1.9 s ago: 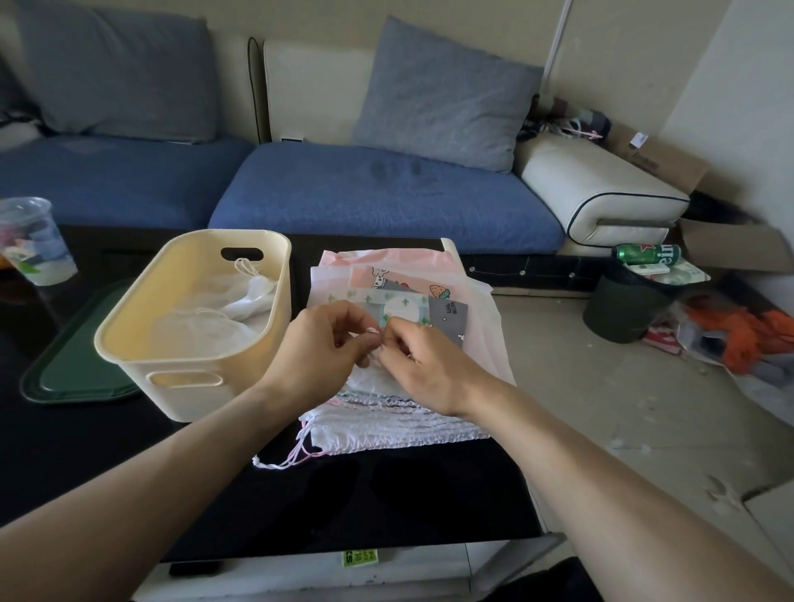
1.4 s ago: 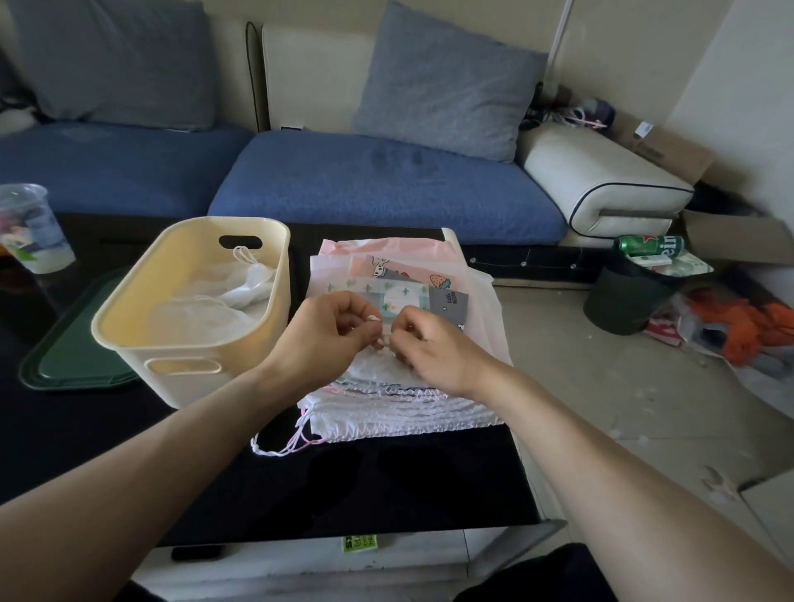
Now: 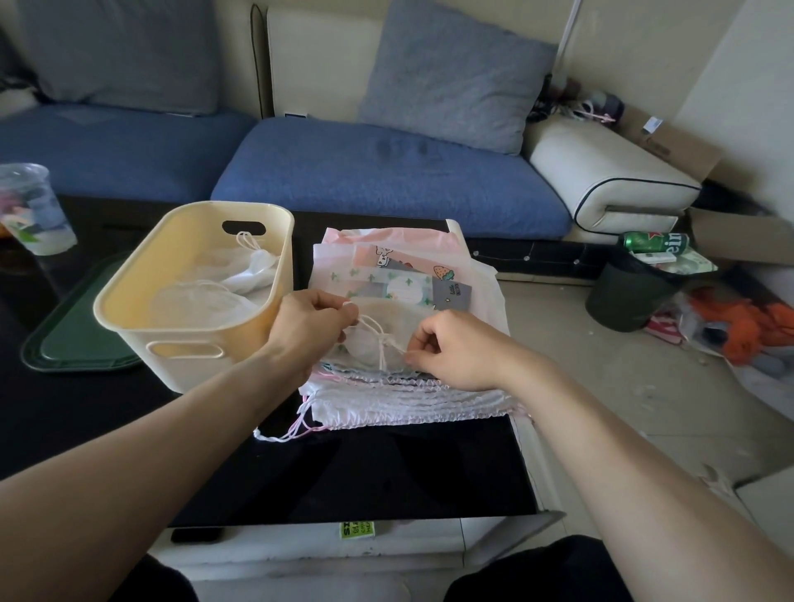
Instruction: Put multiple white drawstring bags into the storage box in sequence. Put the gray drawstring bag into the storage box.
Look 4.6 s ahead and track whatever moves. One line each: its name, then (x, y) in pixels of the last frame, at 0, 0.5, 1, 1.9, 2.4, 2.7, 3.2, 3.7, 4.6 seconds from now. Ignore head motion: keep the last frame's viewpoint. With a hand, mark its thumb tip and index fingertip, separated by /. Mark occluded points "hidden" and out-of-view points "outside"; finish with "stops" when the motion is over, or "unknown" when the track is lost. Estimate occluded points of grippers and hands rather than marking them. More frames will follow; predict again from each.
plain white drawstring bag: (376, 338) (379, 334) (389, 321) (412, 310) (395, 299) (391, 287) (364, 248) (250, 234) (246, 285)
left hand: (351, 304)/(349, 309) (354, 297)/(355, 304) (363, 282)/(356, 284) (398, 298)/(403, 259) (375, 307)/(387, 254) (369, 290)/(357, 286) (325, 262)/(335, 246) (230, 249)/(222, 247) (267, 276)/(274, 267)
right hand: (400, 354)/(413, 364) (391, 374)/(409, 383) (416, 296)/(424, 310) (417, 317)/(448, 277) (411, 274)/(417, 253) (396, 297)/(397, 280) (377, 274)/(374, 250) (355, 303)/(377, 259) (356, 341)/(368, 308)

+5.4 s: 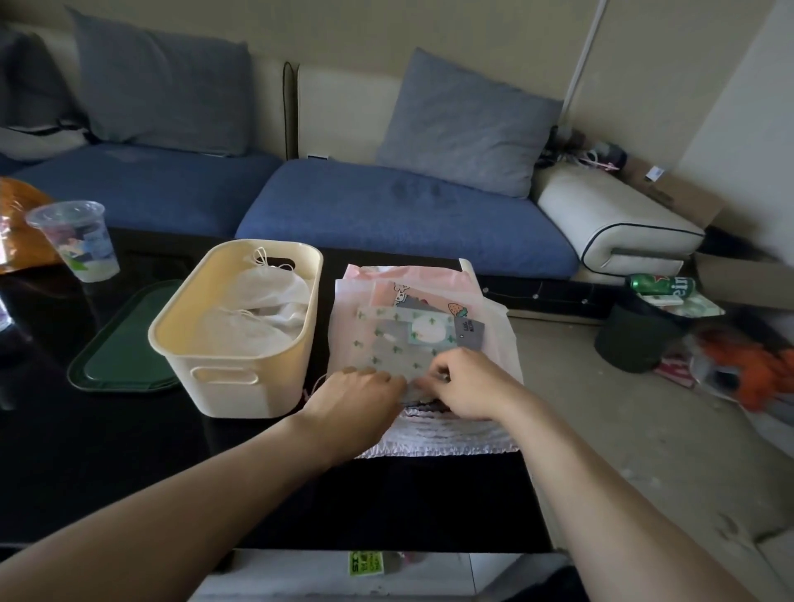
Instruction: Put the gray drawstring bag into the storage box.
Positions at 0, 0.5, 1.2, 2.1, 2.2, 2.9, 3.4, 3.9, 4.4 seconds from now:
cactus-print white drawstring bag: (402, 350) (417, 361) (420, 354) (423, 365) (420, 363) (421, 355) (433, 369) (427, 382) (430, 389)
left hand: (399, 395)/(395, 388) (376, 346)/(391, 331) (354, 323)/(358, 338) (385, 317)/(377, 367) (398, 366)/(368, 401) (361, 299)/(336, 340) (367, 303)/(356, 337) (375, 355)/(346, 383) (390, 336)/(378, 370)
right hand: (413, 376)/(433, 393) (462, 378)/(455, 367) (518, 317)/(516, 320) (470, 300)/(470, 301) (470, 313)/(467, 318) (503, 326)/(504, 317) (483, 329)/(476, 320) (481, 380)/(467, 380) (460, 369)/(449, 370)

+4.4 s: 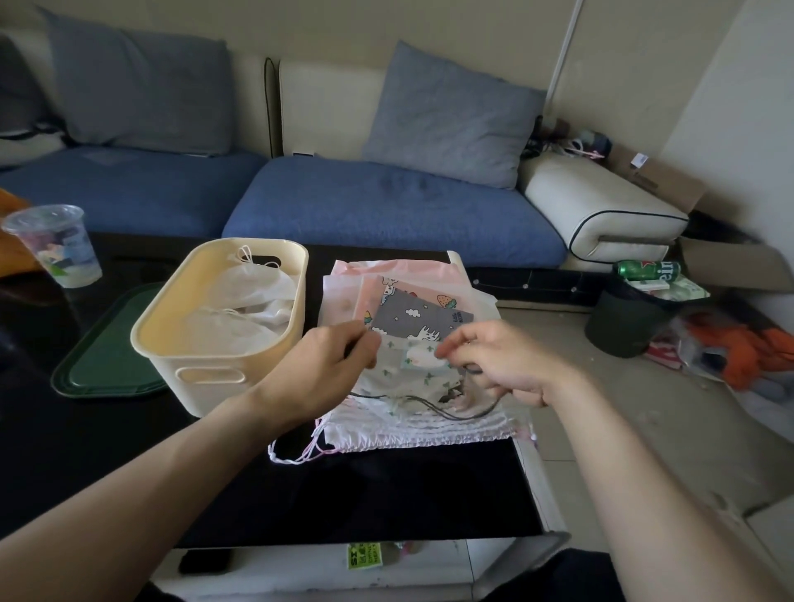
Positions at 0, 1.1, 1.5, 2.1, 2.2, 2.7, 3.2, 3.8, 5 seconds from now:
cactus-print white drawstring bag: (411, 376) (396, 384) (405, 394) (402, 409) (399, 419) (400, 415) (430, 411) (520, 433) (516, 448)
left hand: (377, 328)/(366, 362) (393, 349)/(371, 359) (387, 399)/(395, 391) (394, 388)/(384, 400) (400, 390)/(384, 401) (386, 380)/(382, 393) (443, 354)/(421, 359) (584, 398)/(577, 393) (588, 435)/(570, 427)
right hand: (449, 359)/(437, 360) (387, 415)/(404, 388) (393, 370)/(396, 360) (413, 371)/(389, 376) (411, 375)/(386, 385) (405, 372)/(393, 363) (433, 380)/(414, 375) (562, 409)/(543, 379) (554, 392)/(560, 384)

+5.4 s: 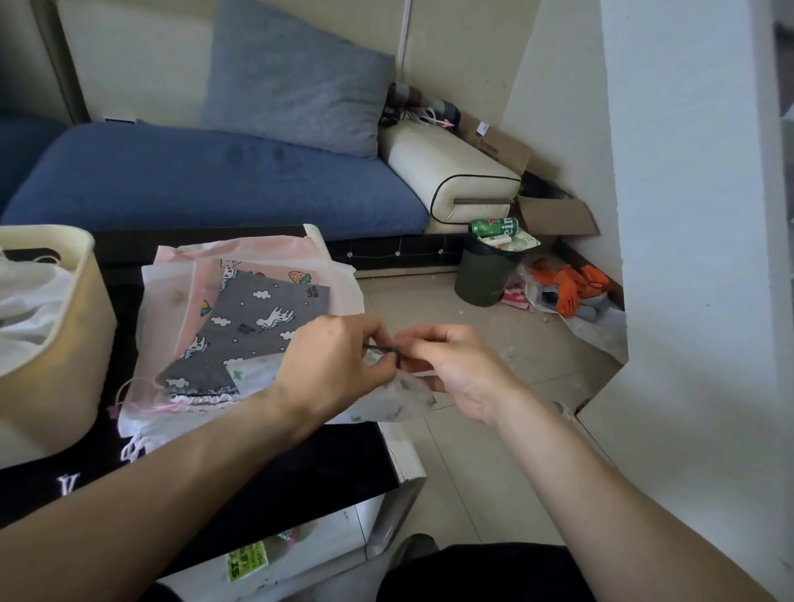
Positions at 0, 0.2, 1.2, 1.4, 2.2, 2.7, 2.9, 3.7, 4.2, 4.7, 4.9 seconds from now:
cactus-print white drawstring bag: (370, 397) (374, 394) (233, 359) (220, 365) (244, 358) (270, 350) (268, 354) (257, 357) (268, 349) (254, 359) (254, 360)
left hand: (394, 354)/(387, 350) (391, 356)/(398, 341) (228, 323)/(228, 343) (215, 332)/(201, 347) (233, 325)/(237, 354) (241, 308)/(242, 332) (241, 314)/(237, 339) (244, 322)/(241, 335) (227, 304)/(215, 348) (234, 295)/(232, 335) (243, 316)/(242, 347)
right hand: (389, 342)/(390, 341) (395, 343)/(388, 342) (241, 328)/(244, 319) (212, 348)/(217, 337) (302, 291)/(314, 312) (319, 292)/(326, 309) (321, 283)/(330, 309) (277, 336)/(286, 343) (303, 324)/(313, 334) (263, 323)/(275, 339) (258, 322)/(269, 340)

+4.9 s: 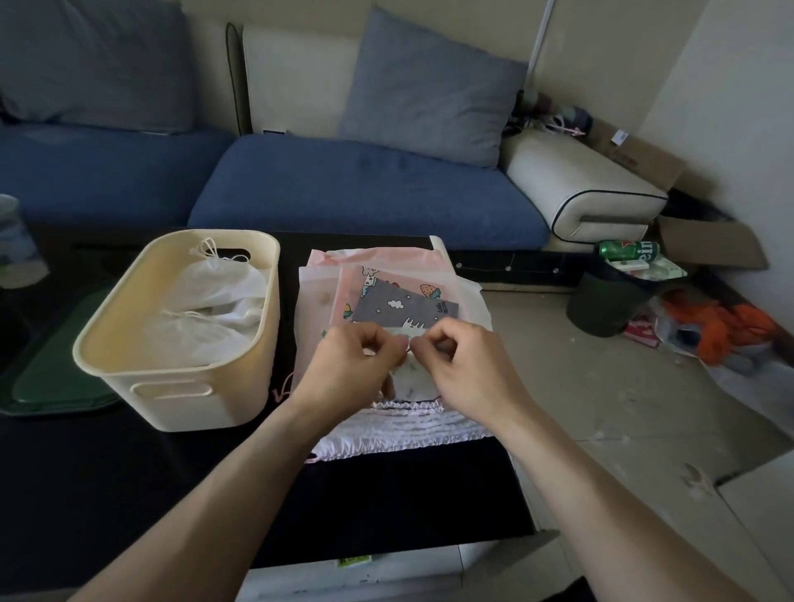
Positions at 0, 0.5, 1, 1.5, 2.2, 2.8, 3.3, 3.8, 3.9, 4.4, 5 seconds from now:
cactus-print white drawstring bag: (408, 376) (398, 383) (408, 400) (404, 401) (415, 402) (416, 403) (409, 388) (405, 381) (405, 387) (408, 391) (405, 400)
left hand: (405, 334)/(400, 362) (382, 340)/(402, 348) (410, 376)/(407, 401) (404, 348)/(394, 381) (421, 359)/(414, 368) (422, 357)/(414, 366) (423, 348)/(419, 367) (415, 338)/(405, 343) (414, 341)/(404, 346) (416, 340)/(397, 347) (416, 345)/(406, 357)
right hand: (414, 339)/(422, 358) (407, 357)/(407, 374) (412, 372)/(415, 365) (401, 376)/(409, 367) (416, 354)/(429, 369) (425, 375)/(426, 371) (408, 372)/(416, 366) (416, 352)/(426, 363) (413, 356)/(423, 365) (412, 357)/(409, 350) (416, 369)/(418, 362)

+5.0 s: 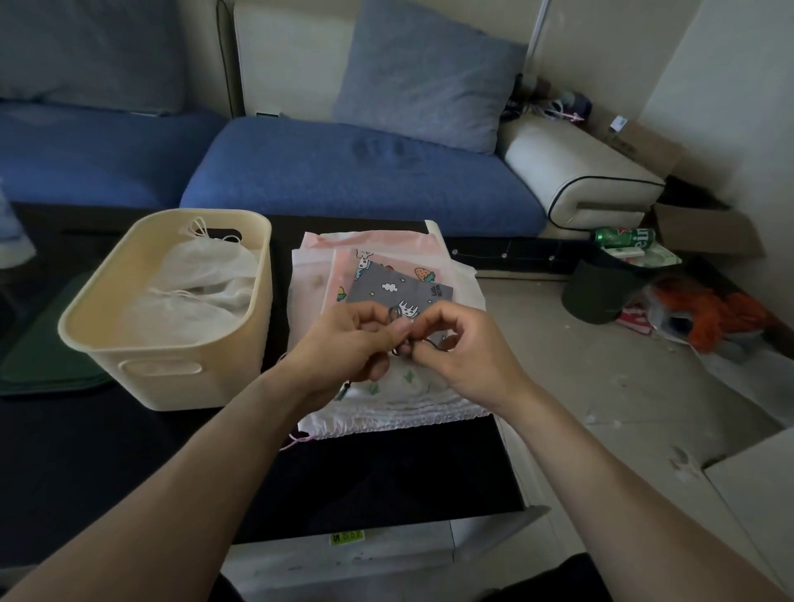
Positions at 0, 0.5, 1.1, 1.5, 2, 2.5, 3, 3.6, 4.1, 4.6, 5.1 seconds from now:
cactus-print white drawstring bag: (397, 379) (395, 377) (382, 368) (380, 349) (365, 349) (406, 341) (393, 334) (403, 316) (262, 230) (207, 274) (200, 268)
left hand: (408, 324)/(398, 336) (399, 312)/(386, 336) (366, 317)/(352, 334) (358, 306)/(350, 327) (346, 298)/(342, 310) (423, 348)/(389, 292) (379, 283)/(353, 261) (378, 290)/(375, 303) (233, 257)/(200, 181) (181, 274)/(174, 248) (197, 304)/(186, 295)
right hand: (408, 349)/(410, 341) (393, 345)/(402, 342) (405, 416)/(418, 419) (405, 360)/(415, 364) (367, 338)/(379, 343) (437, 292)/(437, 298) (413, 333)/(418, 310) (402, 317)/(440, 274) (294, 279)/(306, 238) (207, 304)/(182, 292) (211, 310)/(209, 309)

